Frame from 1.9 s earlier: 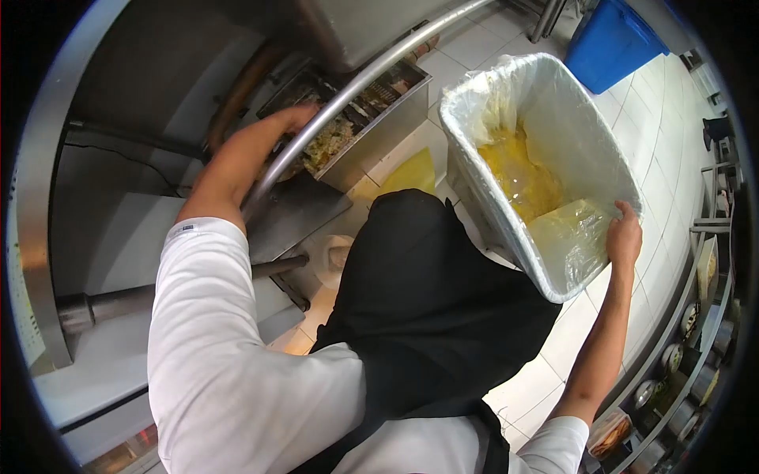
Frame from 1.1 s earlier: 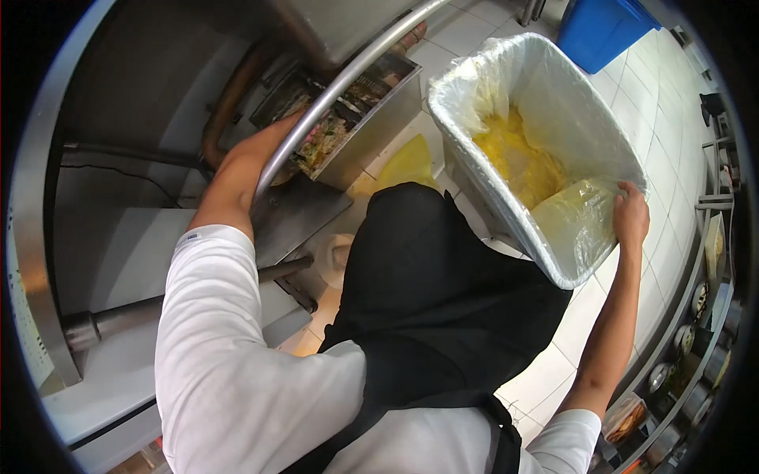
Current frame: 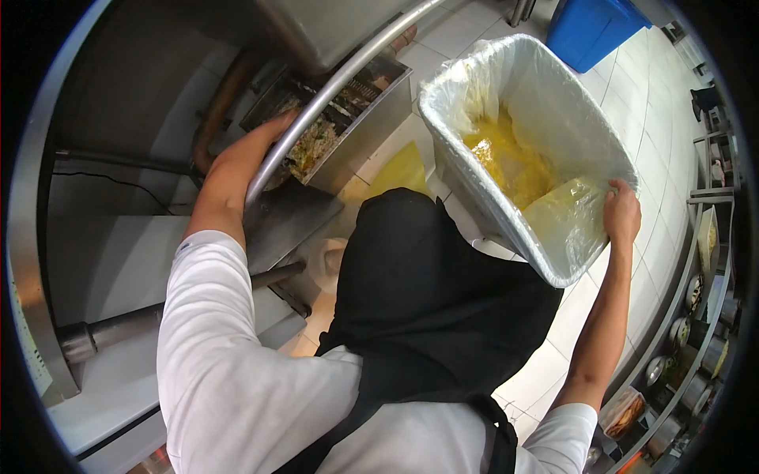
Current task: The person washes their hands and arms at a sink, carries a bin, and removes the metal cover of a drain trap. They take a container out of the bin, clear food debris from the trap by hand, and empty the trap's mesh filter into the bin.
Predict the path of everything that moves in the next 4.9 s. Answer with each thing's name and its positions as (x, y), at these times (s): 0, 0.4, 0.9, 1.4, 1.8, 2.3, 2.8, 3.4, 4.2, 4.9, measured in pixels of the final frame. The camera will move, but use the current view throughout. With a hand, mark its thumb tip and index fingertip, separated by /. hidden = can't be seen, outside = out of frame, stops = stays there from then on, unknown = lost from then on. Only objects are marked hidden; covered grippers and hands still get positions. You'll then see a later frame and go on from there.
left hand: (308, 113)/(309, 123) (311, 111)/(308, 124) (311, 112)/(308, 124) (311, 112)/(305, 125) (313, 115)/(302, 128) (315, 109)/(302, 122) (302, 113)/(299, 126) (298, 103)/(289, 122) (298, 106)/(283, 118) (300, 103)/(284, 116)

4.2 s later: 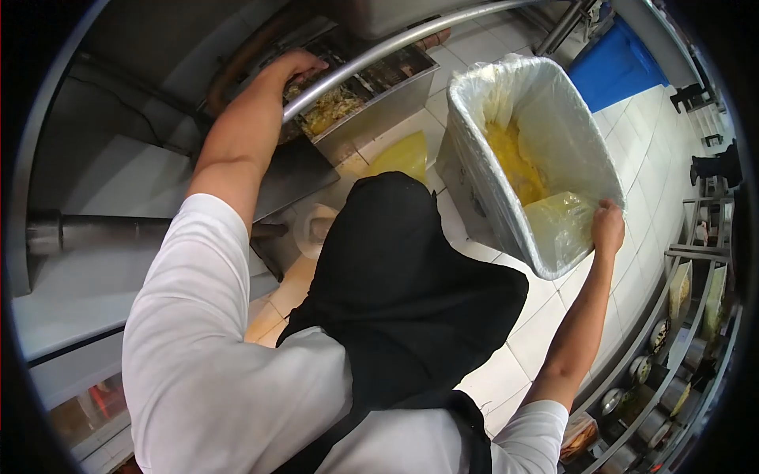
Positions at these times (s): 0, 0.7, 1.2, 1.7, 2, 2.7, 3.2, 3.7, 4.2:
left hand: (329, 65)/(311, 72) (332, 63)/(313, 71) (327, 65)/(311, 64) (321, 60)/(310, 65) (319, 58)/(309, 65) (321, 55)/(312, 56) stops

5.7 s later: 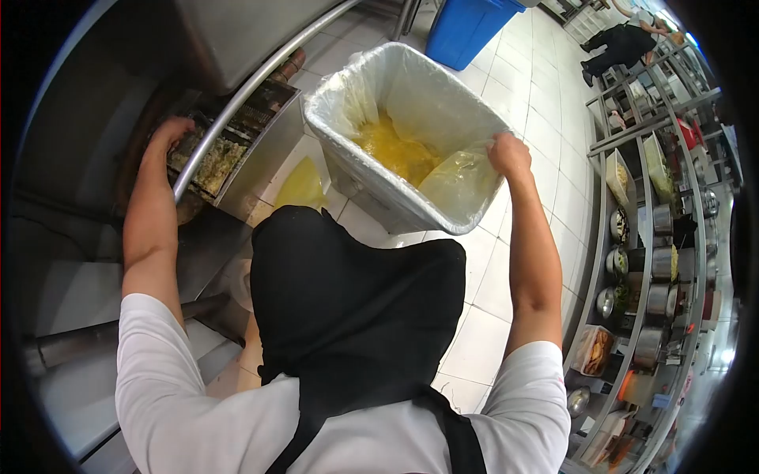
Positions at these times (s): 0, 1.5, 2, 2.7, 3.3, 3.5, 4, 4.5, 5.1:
gray bin with plastic liner: (407, 140) (416, 164) (420, 172) (434, 168) (426, 172) stops
metal mesh filter basket: (208, 158) (208, 160) (208, 161) (208, 159) (209, 154) (208, 147) (204, 129) (191, 129) (190, 135)
left hand: (193, 125)/(186, 132) (191, 125)/(185, 132) (191, 126)/(188, 133) (194, 123)/(186, 131) (199, 123)/(189, 132) (200, 112)/(190, 134) (175, 101)/(181, 121) (162, 94)/(167, 107) (156, 110)/(163, 94)
right hand: (492, 145)/(497, 139) (469, 100)/(481, 89) (482, 103)/(499, 113) (518, 206)/(534, 227) (469, 122)/(479, 138) (346, 139)/(354, 150) (174, 126)/(179, 115) (163, 136)/(166, 121) (160, 132)/(170, 115)

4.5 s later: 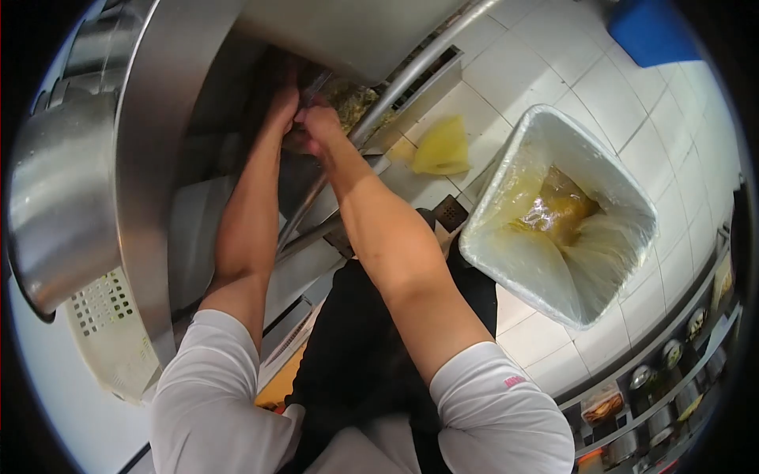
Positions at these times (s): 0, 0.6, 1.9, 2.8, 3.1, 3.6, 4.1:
metal mesh filter basket: (332, 104) (330, 101) (312, 95) (317, 121) (318, 117) (319, 121) (270, 172)
left hand: (289, 69)/(297, 72) (285, 61)/(289, 43) (241, 67)/(238, 50) (206, 145)/(198, 135) (205, 159)/(198, 148) (202, 169)/(194, 158) (200, 195)/(192, 184)
right hand: (298, 116)/(299, 92) (294, 121)/(304, 89) (265, 110)/(269, 89) (239, 125)/(246, 124) (241, 135)/(255, 124) (244, 134)/(255, 120) (220, 172)/(227, 162)

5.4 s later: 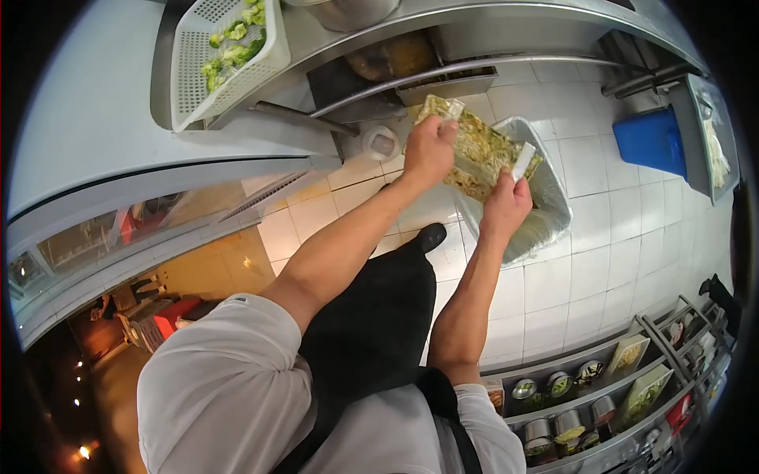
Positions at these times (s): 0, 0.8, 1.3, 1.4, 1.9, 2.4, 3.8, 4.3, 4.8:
metal mesh filter basket: (476, 150) (524, 201) (521, 197) (521, 196) (520, 197) (517, 181) (515, 201) (507, 193) (508, 195)
left hand: (453, 123)/(445, 134) (535, 178)/(528, 186) (544, 190)/(531, 183) (544, 191)/(531, 184) (551, 203)/(534, 193) (573, 221)/(555, 206) (550, 165)/(543, 158) (488, 144)/(472, 149) (487, 137)/(474, 146)
right hand: (505, 170)/(499, 179) (506, 243)/(509, 239) (467, 166)/(474, 164) (468, 166)/(471, 166) (470, 156)/(470, 157) (485, 158)/(485, 162) (526, 191)/(518, 185) (537, 210)/(528, 201) (549, 220)/(540, 209)

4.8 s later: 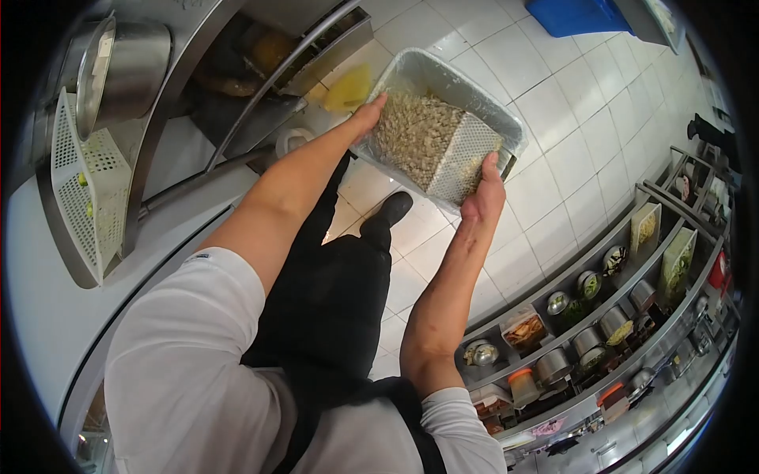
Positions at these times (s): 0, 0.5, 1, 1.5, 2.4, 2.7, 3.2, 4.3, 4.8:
left hand: (384, 92)/(379, 106) (369, 74)/(362, 87) (392, 95)/(371, 108) (395, 98)/(376, 108) (397, 99)/(379, 105) (395, 102)/(379, 105) (396, 103)/(381, 110) (396, 101)/(382, 103) (392, 119)/(378, 117)
right hand: (495, 155)/(480, 146) (501, 157)/(486, 146) (490, 166)/(478, 157) (493, 161)/(480, 158) (500, 167)/(483, 163) (498, 169)/(483, 162) (499, 174)/(483, 168) (499, 169)/(484, 163) (491, 185)/(478, 172)

